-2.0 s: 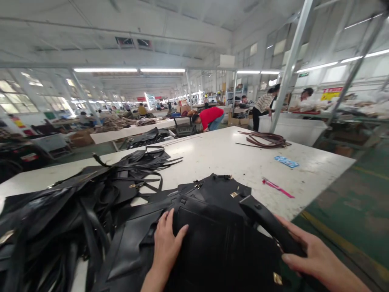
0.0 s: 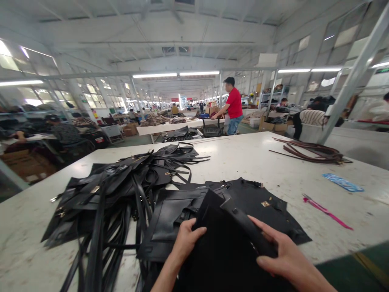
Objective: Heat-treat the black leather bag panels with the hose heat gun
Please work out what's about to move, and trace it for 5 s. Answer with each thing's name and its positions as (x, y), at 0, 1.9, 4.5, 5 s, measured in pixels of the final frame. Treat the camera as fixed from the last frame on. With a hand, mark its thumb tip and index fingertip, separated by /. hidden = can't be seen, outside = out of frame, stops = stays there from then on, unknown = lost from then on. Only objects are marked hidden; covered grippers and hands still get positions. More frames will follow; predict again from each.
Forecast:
black hose heat gun: (250, 230) (277, 269) hidden (251, 278)
black leather bag panel with zipper: (216, 247) (204, 234) (208, 234) (211, 238)
left hand: (205, 226)/(204, 225) (226, 274)/(227, 273) (245, 280)/(240, 274) (238, 283)/(235, 282)
right hand: (261, 258)/(248, 215) outside/(267, 251) unknown

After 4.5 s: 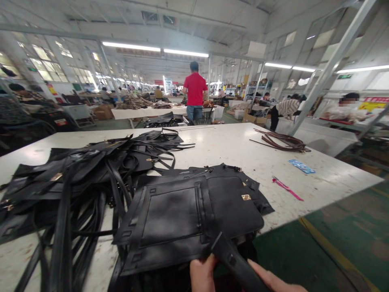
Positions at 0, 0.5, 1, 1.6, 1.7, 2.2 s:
black hose heat gun: hidden (224, 247) (194, 252) (144, 267) (137, 252) (161, 266)
black leather bag panel with zipper: (188, 215) (191, 218) (195, 221) (195, 225) (193, 225) (191, 230)
left hand: (219, 250)/(215, 245) (213, 253)/(211, 252) (167, 265)/(164, 258) (155, 271)/(151, 262) (155, 271)/(150, 261) (131, 280)/(132, 276)

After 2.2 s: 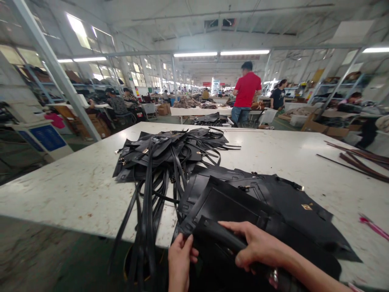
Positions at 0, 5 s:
black hose heat gun: (225, 238) outside
right hand: (241, 270)/(215, 226) outside

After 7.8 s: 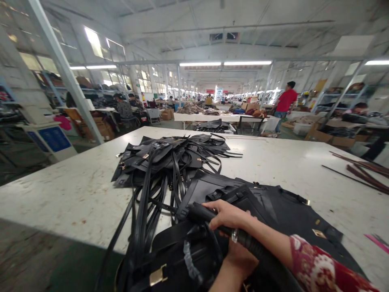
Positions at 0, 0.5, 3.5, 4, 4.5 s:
black hose heat gun: (208, 216) (259, 209) hidden hidden (312, 278)
black leather bag panel with zipper: (198, 243) hidden (238, 222) (161, 151) (160, 152)
right hand: (212, 229)/(199, 211) (261, 226)/(254, 196) unknown

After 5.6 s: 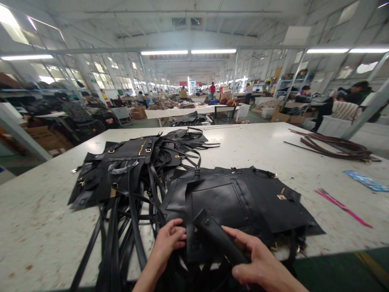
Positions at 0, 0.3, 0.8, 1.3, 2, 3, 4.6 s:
black hose heat gun: (222, 241) (228, 226) (211, 215) (209, 210) (270, 209) (268, 193) (273, 215)
black leather bag panel with zipper: (228, 211) (227, 205) (232, 221) (237, 215) (237, 214) (248, 208) (215, 203)
left hand: (185, 227)/(183, 220) (190, 189)/(189, 190) (190, 203)/(194, 203) (194, 205)/(194, 198) (243, 181)/(243, 181) (246, 186)/(247, 184) (235, 221)/(240, 224)
right hand: (239, 276)/(218, 229) (242, 257)/(227, 217) (216, 232)/(207, 203) (215, 232)/(206, 202) (287, 239)/(274, 207) (271, 206)/(266, 184) (286, 243)/(271, 207)

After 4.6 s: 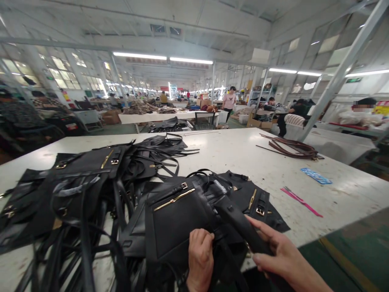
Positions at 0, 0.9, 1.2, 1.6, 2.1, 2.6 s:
black hose heat gun: (243, 227) (189, 291) outside outside outside outside
black leather bag panel with zipper: (185, 223) (184, 230) (184, 230) (182, 235) (184, 234) (192, 225)
right hand: (255, 258)/(241, 217) outside/(182, 269) outside outside/(166, 291) outside outside/(199, 288)

